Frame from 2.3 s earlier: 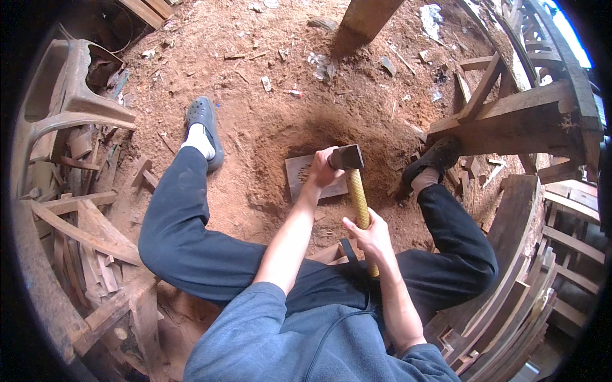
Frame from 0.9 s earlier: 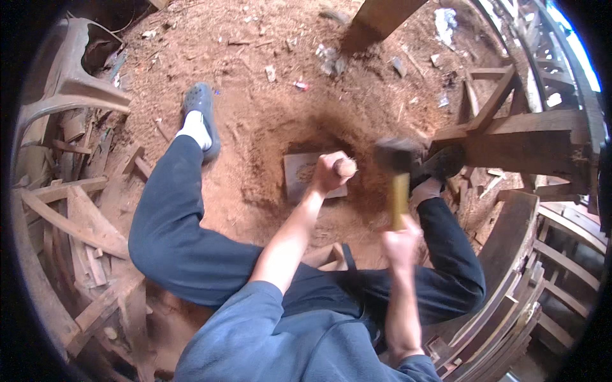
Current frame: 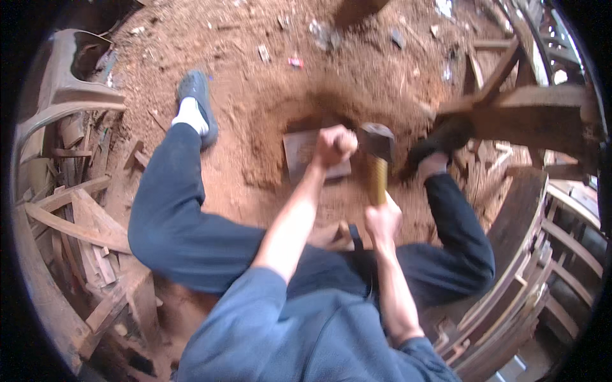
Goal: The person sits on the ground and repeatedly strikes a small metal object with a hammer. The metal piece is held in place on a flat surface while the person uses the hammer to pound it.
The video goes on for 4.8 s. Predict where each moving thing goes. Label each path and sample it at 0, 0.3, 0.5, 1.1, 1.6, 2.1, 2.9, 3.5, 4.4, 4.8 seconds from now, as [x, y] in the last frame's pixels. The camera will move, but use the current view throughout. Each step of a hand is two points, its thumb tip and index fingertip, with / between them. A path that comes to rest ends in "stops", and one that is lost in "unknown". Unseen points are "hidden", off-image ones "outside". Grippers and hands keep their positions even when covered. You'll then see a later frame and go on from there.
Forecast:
sledge hammer with yellow handle: [379, 174] [435, 182] [420, 182] [412, 186] [403, 186] [404, 186] [403, 186] [479, 211] [513, 274] [513, 265]
chisel with wooden handle: [342, 144] [347, 147] [346, 149] [353, 155] [343, 153] [348, 156] [340, 156] [342, 153] [341, 154] [340, 148]
left hand: [355, 144]/[348, 143] [357, 146]/[349, 141] [364, 162]/[354, 140] [359, 154]/[357, 149] [354, 153]/[349, 145] [355, 154]/[350, 148] [335, 181]/[357, 160] [357, 160]/[347, 151] [354, 162]/[346, 152] [350, 158]/[343, 148]
right hand: [376, 205]/[376, 200] [403, 217]/[409, 217] [394, 216]/[399, 217] [387, 215]/[393, 217] [380, 216]/[386, 216] [382, 216]/[387, 216] [381, 218]/[386, 219] [443, 243]/[450, 243] [500, 282]/[496, 296] [500, 276]/[499, 287]

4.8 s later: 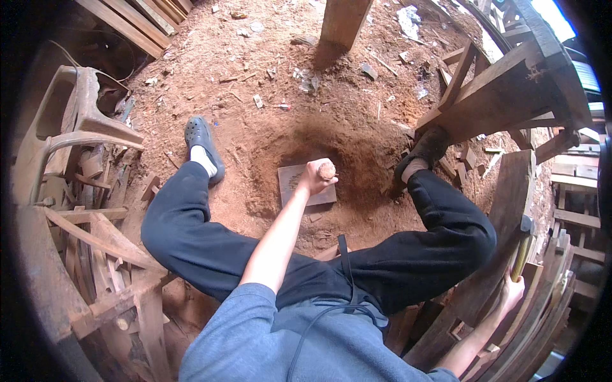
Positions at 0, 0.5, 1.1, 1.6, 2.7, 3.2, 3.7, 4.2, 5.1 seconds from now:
chisel with wooden handle: [326, 172] [326, 174] [327, 178] [333, 179] [338, 168] [341, 171] [341, 175] [337, 162] [343, 171]
left hand: [337, 180]/[329, 171] [338, 181]/[330, 173] [337, 180]/[331, 174] [331, 187]/[332, 179] [338, 180]/[337, 171] [343, 176]/[343, 170] [346, 171]/[340, 167] [342, 170]/[340, 162] [341, 180]/[342, 172]
right hand: [510, 267]/[512, 280] [509, 267]/[510, 281] [508, 271]/[507, 283] [509, 275]/[506, 287] [509, 274]/[506, 285] [509, 279]/[508, 286] [509, 279]/[512, 284] [508, 276]/[509, 278] [510, 274]/[510, 278]

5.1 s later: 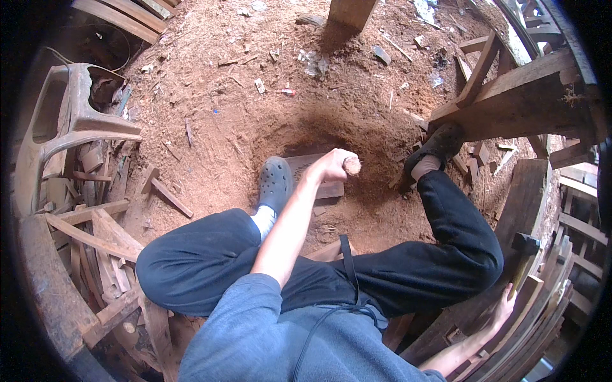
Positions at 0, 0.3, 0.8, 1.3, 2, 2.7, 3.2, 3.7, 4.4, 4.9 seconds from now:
chisel with wooden handle: [351, 166] [337, 152] [377, 182] [378, 151] [331, 166] [344, 175] [350, 176] [354, 179] [344, 177] [339, 169]
left hand: [348, 176]/[349, 166] [345, 159]/[340, 151] [377, 185]/[379, 176] [383, 161]/[381, 146] [346, 169]/[335, 164] [354, 176]/[345, 168] [357, 178]/[349, 170] [359, 179]/[353, 172] [354, 177]/[344, 171] [350, 169]/[341, 163]

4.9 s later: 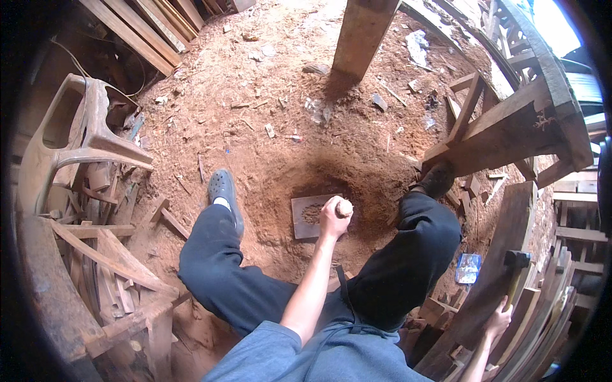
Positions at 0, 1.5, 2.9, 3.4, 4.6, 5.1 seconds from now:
sledge hammer with yellow handle: [513, 279] [514, 278] [514, 276] [519, 275] stops
right hand: [507, 297]/[507, 304] [511, 296]/[509, 298] [509, 293]/[509, 306] [516, 293]/[507, 304] [527, 290]/[512, 303] [516, 288]/[511, 303]

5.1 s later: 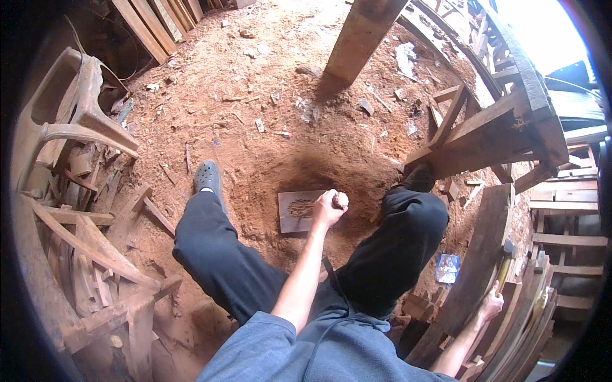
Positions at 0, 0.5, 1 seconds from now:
chisel with wooden handle: [339, 201] [333, 199] [318, 196]
left hand: [347, 207]/[338, 198] [343, 205]/[333, 196] [332, 196]/[321, 193]

